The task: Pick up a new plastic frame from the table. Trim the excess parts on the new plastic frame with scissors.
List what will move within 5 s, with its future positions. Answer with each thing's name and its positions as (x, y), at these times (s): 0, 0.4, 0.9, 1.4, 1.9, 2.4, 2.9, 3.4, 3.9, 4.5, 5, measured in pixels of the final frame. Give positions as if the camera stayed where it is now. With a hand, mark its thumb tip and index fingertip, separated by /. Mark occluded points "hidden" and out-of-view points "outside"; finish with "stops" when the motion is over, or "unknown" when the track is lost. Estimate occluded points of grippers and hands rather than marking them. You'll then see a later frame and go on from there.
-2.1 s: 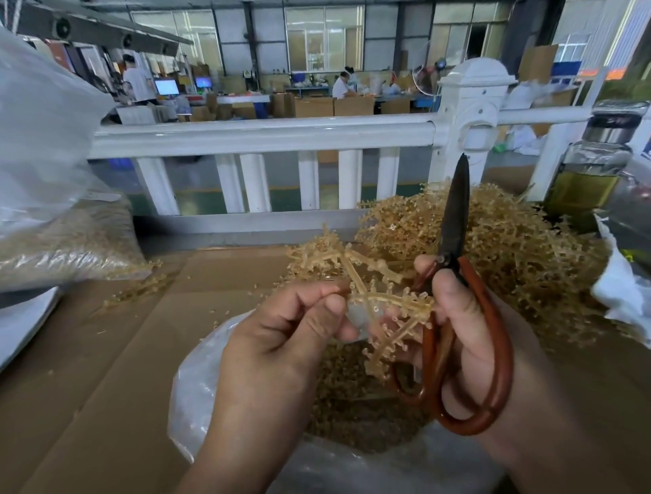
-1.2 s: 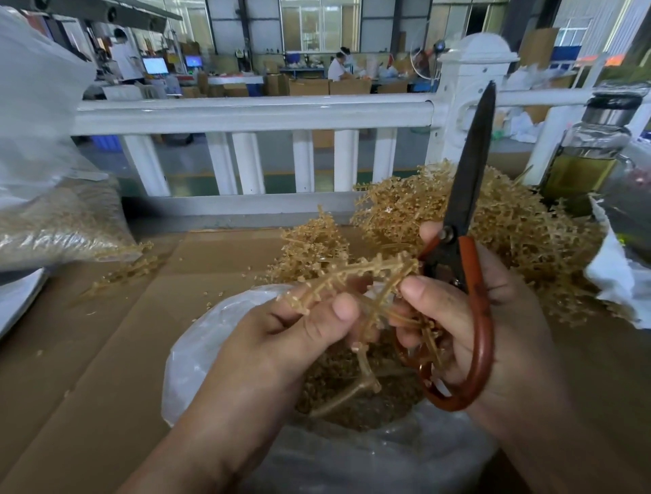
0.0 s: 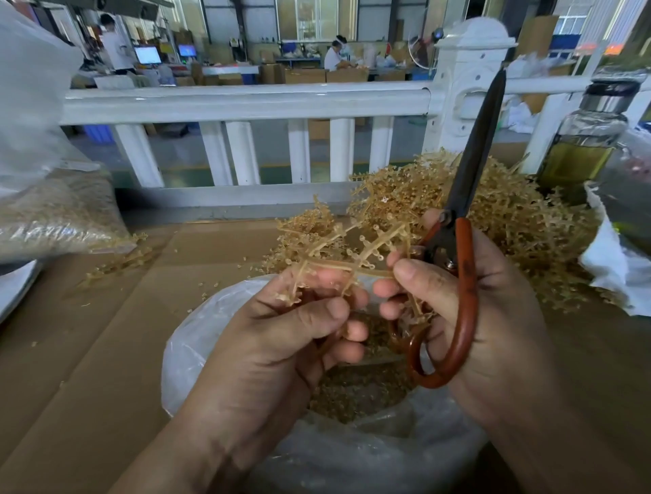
red-handled scissors: (451, 234) (428, 241) (420, 271) (449, 239) (420, 244) (406, 253) (406, 247) (372, 306) (366, 320) stops
amber branched plastic frame: (351, 268) (341, 274) (347, 304) (350, 280) (339, 287) (333, 295) (257, 261) (231, 256) (228, 255) (239, 257) (238, 257)
left hand: (350, 322)/(349, 287) (350, 295)/(342, 271) (333, 295)/(348, 275) (326, 257)/(334, 259) (368, 334)/(358, 291) (362, 326)/(357, 299) (271, 249)/(258, 258) (253, 247)/(239, 254) (239, 253)/(248, 250) (249, 259)/(248, 262) (251, 260)/(252, 267)
right hand: (395, 272)/(412, 221) (379, 282)/(393, 226) (418, 249)/(371, 262) (396, 284)/(409, 230) (372, 298)/(394, 225) (364, 311)/(380, 224) (384, 284)/(375, 236) (347, 359)/(341, 277) (353, 376)/(340, 294) (355, 375)/(345, 293) (356, 381)/(342, 291)

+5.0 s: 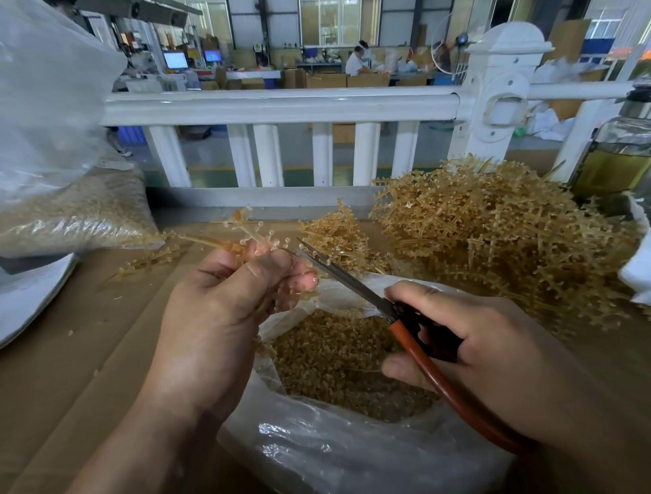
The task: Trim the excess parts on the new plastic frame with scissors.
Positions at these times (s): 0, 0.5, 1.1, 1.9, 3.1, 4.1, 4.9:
amber branched plastic frame: (271, 257) (269, 257) (272, 256) (273, 254) (276, 253) (283, 257) (290, 260)
left hand: (283, 260)/(284, 267) (283, 258)/(284, 265) (283, 258)/(289, 265) (284, 257)/(288, 265) (290, 254)/(290, 265) (293, 260)/(294, 269) (300, 265)/(300, 271)
right hand: (390, 386)/(373, 295) (389, 382)/(374, 303) (397, 374)/(382, 306) (390, 370)/(380, 315) (393, 365)/(386, 315) (391, 364)/(399, 325) (397, 370)/(385, 315)

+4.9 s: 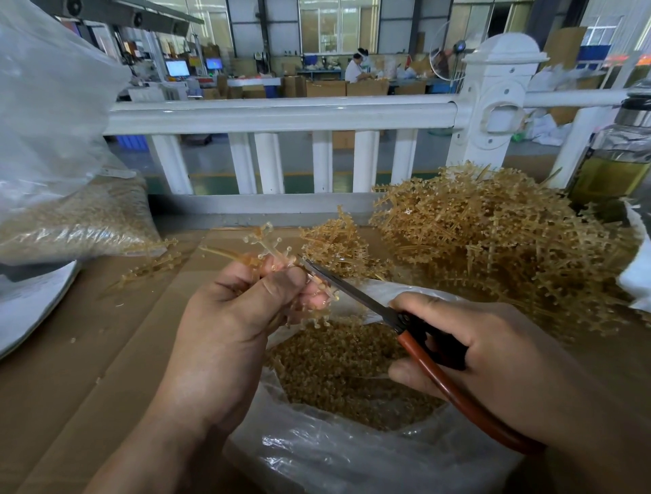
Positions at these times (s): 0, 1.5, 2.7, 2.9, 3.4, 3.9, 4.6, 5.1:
amber branched plastic frame: (289, 271) (291, 270) (306, 274) stops
left hand: (300, 277)/(299, 282) (297, 271)/(298, 273) (298, 266)/(308, 274) stops
right hand: (396, 382)/(384, 326) (391, 380)/(394, 336) (385, 381)/(376, 314) (387, 384)/(378, 321) (383, 377)/(378, 313) (383, 386)/(372, 312) (387, 383)/(377, 326) (384, 377)/(378, 325)

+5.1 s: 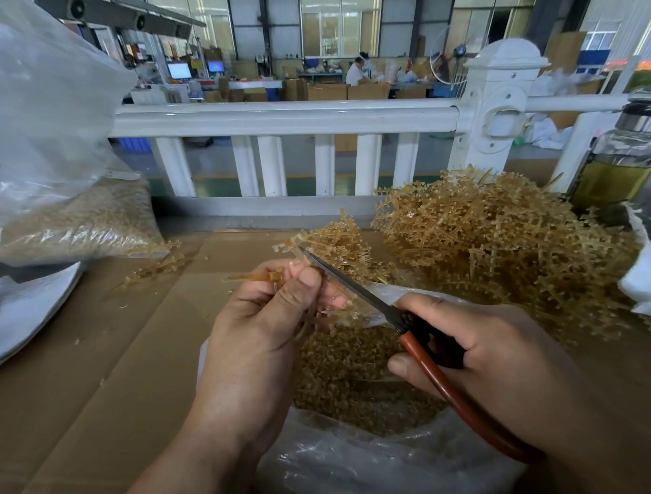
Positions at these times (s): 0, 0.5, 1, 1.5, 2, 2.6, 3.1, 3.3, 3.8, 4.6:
red-handled scissors: (410, 331) (408, 331) (406, 330) (406, 330) (429, 297) (452, 276) (421, 303) (433, 290) (453, 279) (423, 305)
amber branched plastic frame: (310, 280) (313, 279) (315, 280) (313, 280) (322, 285) (372, 334) (359, 352) (365, 350) (375, 350) (347, 332)
left hand: (312, 274)/(318, 278) (314, 275)/(323, 280) (318, 276)/(323, 282) (315, 278)/(319, 282) (336, 277)/(330, 283) (335, 290)/(323, 265) (349, 291)/(355, 278) (345, 296)/(352, 269) (353, 289)/(345, 283) (302, 267)/(315, 277)
right hand: (391, 380)/(385, 329) (390, 380)/(385, 324) (390, 378)/(379, 315) (385, 376)/(383, 328) (409, 334)/(394, 280) (412, 325)/(421, 250) (380, 359)/(380, 277) (387, 349)/(392, 265) (396, 327)/(411, 253) (408, 348)/(398, 266)

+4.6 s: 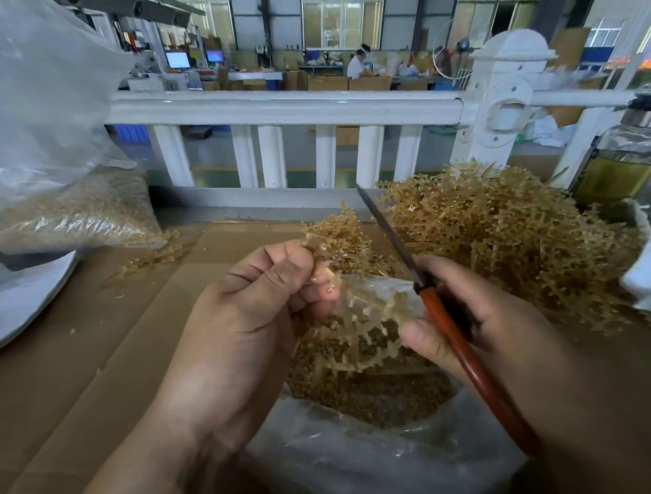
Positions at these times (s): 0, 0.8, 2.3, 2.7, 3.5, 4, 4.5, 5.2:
red-handled scissors: (429, 293) (408, 322) (411, 322) (412, 321) (406, 322) (407, 321) (407, 322) (417, 286)
amber branched plastic frame: (351, 321) (330, 314) (339, 314) (340, 318) (329, 325) (330, 324) (330, 324) (345, 330)
left hand: (306, 255)/(319, 265) (291, 249)/(299, 259) (309, 250)/(309, 269) (306, 252)/(311, 270) (296, 254)/(308, 268) (303, 255)/(309, 271) (297, 255)/(307, 273) (314, 262)/(321, 271)
right hand: (415, 336)/(404, 255) (389, 376)/(375, 299) (388, 379)/(374, 302) (397, 367)/(376, 299) (386, 366)/(377, 298) (387, 359)/(374, 304) (394, 365)/(375, 303) (375, 335)/(387, 266)

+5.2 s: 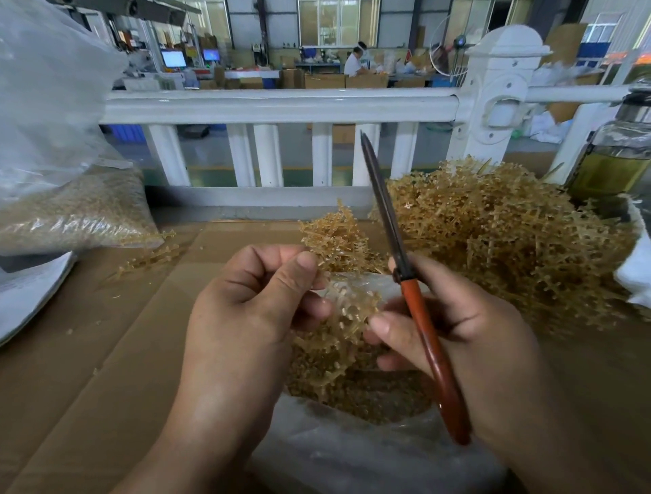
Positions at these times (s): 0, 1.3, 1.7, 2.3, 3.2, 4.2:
red-handled scissors: (409, 283) (511, 254) (458, 263) (434, 274) (434, 273) (426, 286)
amber branched plastic frame: (338, 328) (403, 293) (368, 280) (351, 268) (360, 283) (361, 290)
left hand: (307, 260)/(313, 269) (378, 283)/(412, 291) (387, 317)/(366, 308) (358, 289)/(365, 308) (380, 314)/(366, 304) (379, 311)/(401, 303)
right hand: (367, 332)/(379, 263) (451, 278)/(480, 244) (364, 281)/(384, 220) (386, 320)/(392, 274) (384, 321)/(398, 252) (383, 307)/(385, 278)

